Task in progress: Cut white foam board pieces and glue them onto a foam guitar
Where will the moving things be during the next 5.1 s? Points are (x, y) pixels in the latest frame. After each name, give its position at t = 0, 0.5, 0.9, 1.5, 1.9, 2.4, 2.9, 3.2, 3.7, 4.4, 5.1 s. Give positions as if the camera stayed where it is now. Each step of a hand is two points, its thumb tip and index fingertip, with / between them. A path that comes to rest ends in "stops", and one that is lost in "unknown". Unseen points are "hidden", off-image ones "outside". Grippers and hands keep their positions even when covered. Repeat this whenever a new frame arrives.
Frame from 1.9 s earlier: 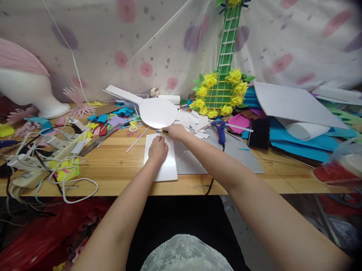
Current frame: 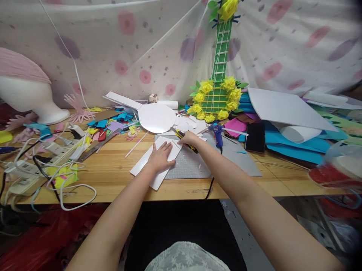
yellow and black utility knife: (186, 141) (178, 138) (171, 136) (184, 143) (197, 152) (193, 141) (186, 136) (192, 128) (171, 139) (171, 135) (196, 147)
left hand: (175, 160)/(174, 146) (174, 161)/(176, 147) (169, 152)/(170, 147) (165, 150)/(168, 146) (165, 150)/(168, 145) (172, 151)/(162, 141) (171, 151)/(162, 141) (169, 146)/(156, 140) (164, 145)/(165, 144) (165, 147)/(166, 144) (174, 149)/(165, 142)
right hand: (179, 143)/(182, 143) (173, 139)/(173, 133) (168, 139)/(163, 135) (179, 145)/(174, 140) (193, 152)/(187, 145) (187, 146)/(185, 134) (184, 139)/(180, 130) (185, 129)/(187, 122) (168, 140)/(165, 136) (169, 139)/(164, 137) (193, 149)/(187, 142)

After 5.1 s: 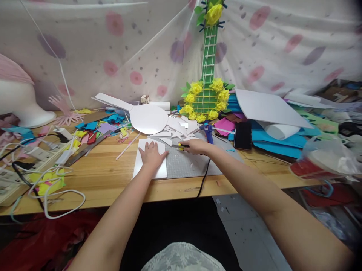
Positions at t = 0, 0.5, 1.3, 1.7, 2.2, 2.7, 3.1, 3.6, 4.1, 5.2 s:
yellow and black utility knife: (188, 147) (175, 143) (167, 138) (168, 139) (177, 149) (186, 148) (180, 149) (175, 144) (180, 137) (168, 140)
white foam board sheet: (151, 159) (140, 156) (142, 153) (142, 153) (142, 153) (142, 153) (140, 151) (146, 152) (150, 150) (144, 156)
left hand: (166, 150)/(158, 144) (157, 163)/(160, 149) (159, 150)/(158, 144) (158, 150)/(157, 143) (157, 150)/(156, 142) (158, 149)/(154, 141) (164, 150)/(153, 137) (168, 154)/(161, 134) (171, 156)/(168, 135) (159, 145)/(158, 144)
right hand: (185, 149)/(179, 143) (168, 140)/(166, 132) (164, 140)/(159, 135) (165, 141)/(161, 137) (175, 149)/(170, 142) (177, 148)/(174, 138) (172, 144)/(174, 138) (166, 140)/(169, 136) (171, 135)/(175, 131) (166, 141)/(165, 139)

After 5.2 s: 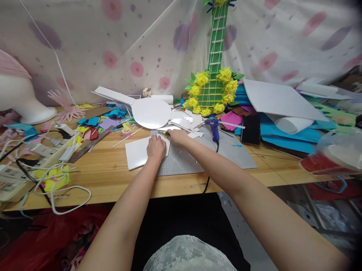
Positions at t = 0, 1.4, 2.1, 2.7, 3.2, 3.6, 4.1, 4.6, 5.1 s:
yellow and black utility knife: (171, 135) (185, 136) (192, 135) (170, 132) (169, 132) (184, 140) (193, 136) (166, 132) (188, 142)
white foam board sheet: (147, 151) (148, 151) (151, 148) (151, 150) (151, 150) (151, 150) (154, 148) stops
left hand: (162, 140)/(161, 139) (163, 141)/(161, 139) (161, 135)/(158, 130) (163, 145)/(160, 138) (163, 145)/(159, 139) (162, 145)/(159, 139) (164, 145)/(163, 138) (163, 147)/(166, 146) (162, 145)/(166, 143)
right hand: (169, 136)/(168, 134) (182, 140)/(181, 139) (185, 134)/(184, 129) (167, 133)/(163, 128) (167, 134)/(162, 132) (181, 141)/(176, 137) (188, 139)/(183, 132) (166, 133)/(162, 130) (184, 144)/(179, 138)

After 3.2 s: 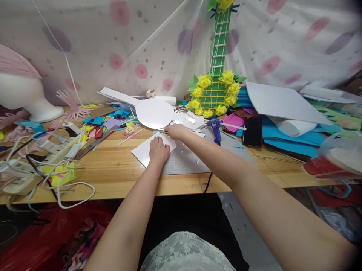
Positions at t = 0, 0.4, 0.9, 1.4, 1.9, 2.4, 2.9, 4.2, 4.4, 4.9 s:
yellow and black utility knife: (171, 132) (186, 140) (195, 137) (168, 132) (190, 142) (184, 133) (164, 133) (182, 130) (171, 132) (174, 136)
left hand: (165, 145)/(162, 139) (164, 144)/(161, 139) (166, 145)/(165, 138) (165, 146)/(168, 146) (164, 145)/(168, 143) (160, 144)/(162, 142) (157, 143)/(159, 141) (166, 145)/(170, 144) (166, 145)/(169, 145) (165, 143)/(165, 145)
right hand: (170, 134)/(164, 132) (183, 141)/(178, 137) (190, 139)/(185, 133) (168, 133)/(164, 130) (186, 144)/(181, 139) (180, 135)/(177, 129) (163, 136)/(160, 133) (177, 133)/(173, 125) (168, 133)/(164, 127) (171, 138)/(167, 134)

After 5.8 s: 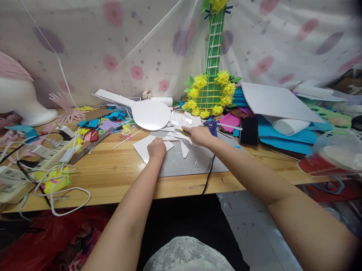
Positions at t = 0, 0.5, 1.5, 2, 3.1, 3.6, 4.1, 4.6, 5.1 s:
yellow and black utility knife: (191, 134) (171, 136) (185, 142) (181, 143) (175, 132) (160, 137) (178, 142) (183, 140) (179, 133)
left hand: (161, 142)/(162, 143) (159, 144)/(158, 137) (155, 143)/(149, 138) (155, 144)/(149, 138) (161, 148)/(158, 142) (154, 144)/(151, 138) (152, 144)/(151, 137) (156, 144)/(157, 137) (159, 145)/(164, 140)
right hand: (186, 134)/(182, 128) (168, 137)/(165, 131) (184, 145)/(177, 141) (174, 144)/(171, 132) (176, 137)/(174, 129) (157, 137)/(155, 134) (174, 144)/(170, 141) (176, 142)/(173, 130) (175, 136)/(175, 126)

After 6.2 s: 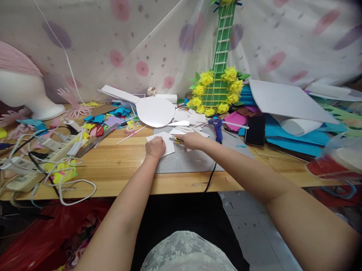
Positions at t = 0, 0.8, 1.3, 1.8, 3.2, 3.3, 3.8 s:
yellow and black utility knife: (183, 141) (173, 129) (169, 135) (171, 134) (180, 135) (176, 135) (165, 131)
left hand: (162, 140)/(161, 142) (161, 141)/(158, 134) unknown
right hand: (180, 144)/(175, 137) (166, 135)/(169, 121) (166, 135)/(165, 129) (167, 136)/(165, 129) (177, 135)/(175, 127) (173, 135)/(170, 129) (165, 133)/(163, 131)

